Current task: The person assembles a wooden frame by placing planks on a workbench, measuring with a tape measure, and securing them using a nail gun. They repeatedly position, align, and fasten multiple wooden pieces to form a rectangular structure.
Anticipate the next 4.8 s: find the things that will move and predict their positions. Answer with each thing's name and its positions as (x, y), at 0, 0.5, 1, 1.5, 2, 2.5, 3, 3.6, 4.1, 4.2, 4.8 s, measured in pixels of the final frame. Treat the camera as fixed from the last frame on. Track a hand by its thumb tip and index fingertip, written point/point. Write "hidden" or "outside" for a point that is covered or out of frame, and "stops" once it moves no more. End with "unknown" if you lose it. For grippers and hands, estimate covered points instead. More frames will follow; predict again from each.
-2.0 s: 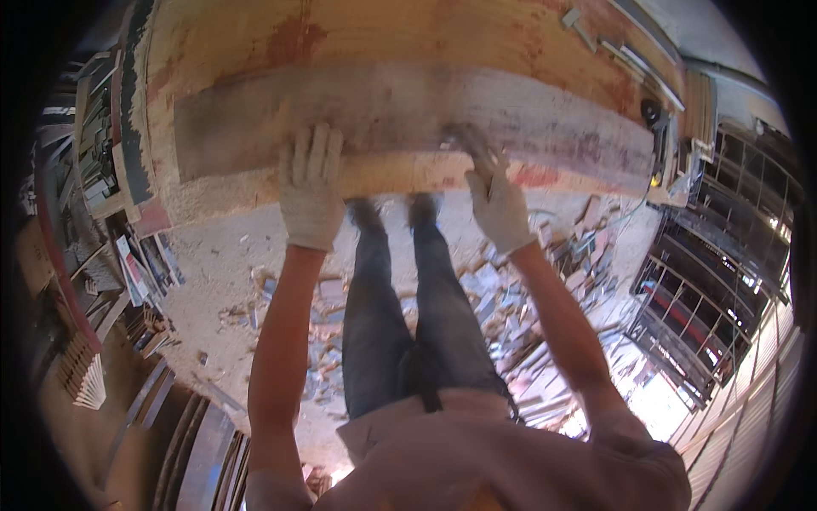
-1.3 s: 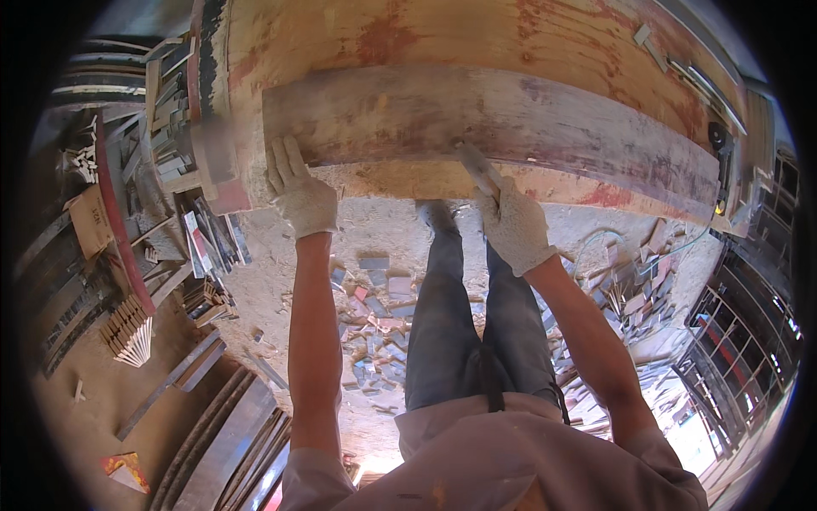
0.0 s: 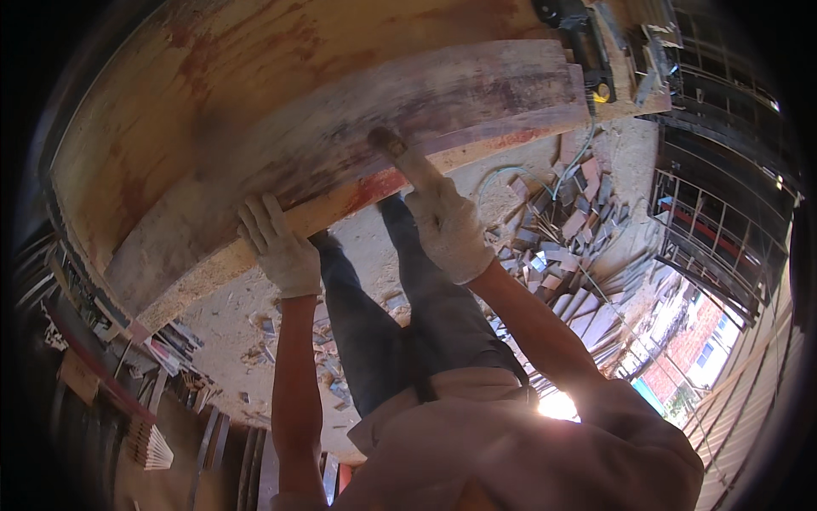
claw hammer with wooden handle: (406, 158) (396, 174) (542, 115) (500, 116) (559, 121) (485, 126) (286, 136) (225, 36) stops
long weathered wooden plank: (334, 138) (334, 138) (334, 138) (334, 138) (334, 138) (334, 138) (336, 127) (371, 174) (177, 271) (160, 317) (160, 402)
left hand: (290, 227)/(266, 190) (322, 207)/(305, 166) (415, 163)/(424, 120) (416, 163)/(428, 119) (371, 189)/(357, 150) (215, 269)/(184, 257) (149, 282)/(146, 283) (185, 384)/(189, 377) (222, 470)/(218, 462) (226, 483)/(224, 481) (154, 509)/(149, 502)
right hand: (408, 195)/(420, 177) (414, 185)/(431, 175) (543, 135)/(549, 128) (508, 145)/(516, 152) (545, 153)/(554, 134) (467, 148)/(482, 156) (257, 175)/(292, 156) (410, 173)/(393, 170) (115, 408)/(111, 394) (115, 426)/(112, 415) (111, 363)/(114, 360)

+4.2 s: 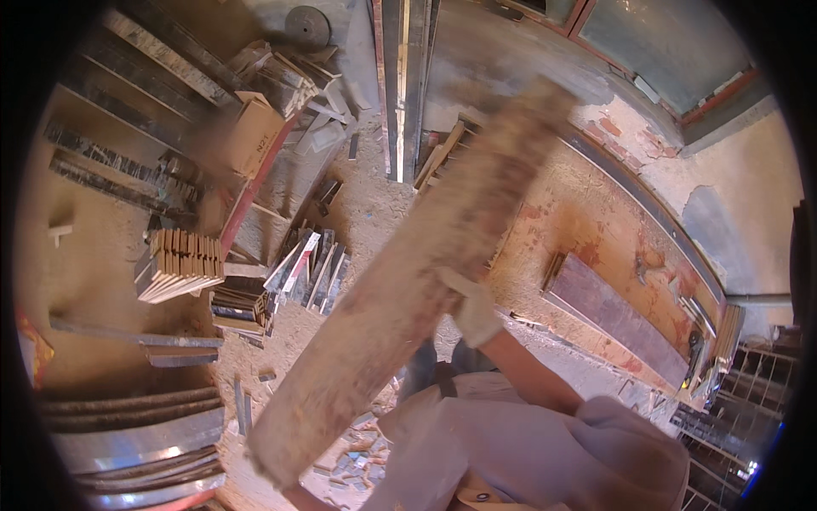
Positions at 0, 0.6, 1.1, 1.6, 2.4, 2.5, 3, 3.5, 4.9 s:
long weathered wooden plank: (415, 275) (292, 295) (351, 78) (392, 72) (392, 72) (392, 72) hidden hidden hidden
short narrow dark wood strip: hidden hidden hidden hidden hidden hidden (711, 345) (701, 349) (676, 348)
left hand: (265, 434)/(255, 426) (142, 317)/(147, 302) outside/(320, 8) (374, 8)/(369, 9) (537, 299)/(527, 295) (557, 311)/(542, 314) (628, 339)/(614, 356) (618, 346)/(608, 352) (655, 342)/(657, 335)
right hand: (445, 273)/(436, 261) (337, 215)/(336, 217) (410, 126)/(402, 127) (401, 396)/(396, 394) (524, 444)/(522, 439) (543, 448)/(541, 443) (600, 472)/(595, 470) (694, 361)/(693, 359) (673, 359)/(675, 352)

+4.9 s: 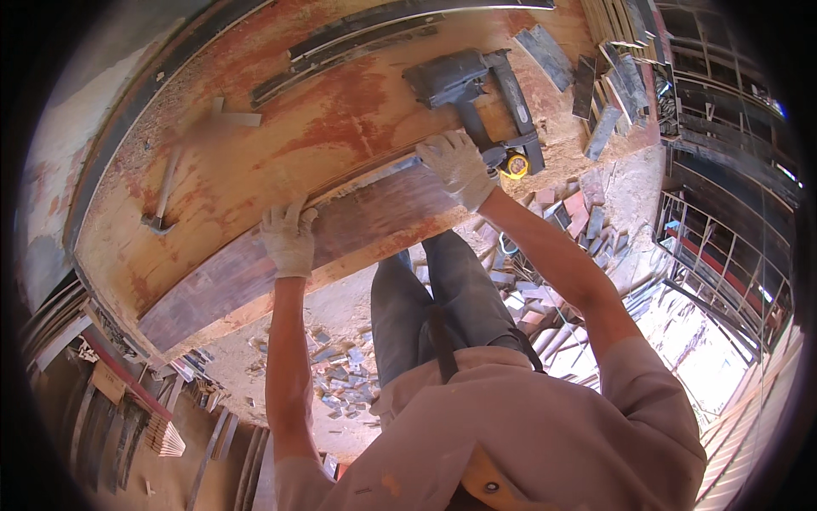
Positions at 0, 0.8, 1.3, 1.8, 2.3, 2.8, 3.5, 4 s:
yellow tape measure: (514, 164) (514, 171) (504, 223) (555, 176) (541, 129) (531, 125) (525, 124) hidden
short narrow dark wood strip: (364, 180) (363, 176) (379, 170) (379, 170) (397, 159) (400, 157) (394, 160) (387, 161)
left hand: (313, 212)/(304, 198) (306, 205)/(295, 193) (479, 213)/(478, 205) (435, 200)/(426, 204) (380, 174)/(375, 156) stops
right hand: (428, 164)/(421, 146) (504, 178)/(516, 152) (477, 234)/(478, 178) (529, 188)/(522, 180) (533, 128)/(538, 131) (523, 125)/(529, 127) (516, 124)/(524, 127) (530, 103)/(552, 88)

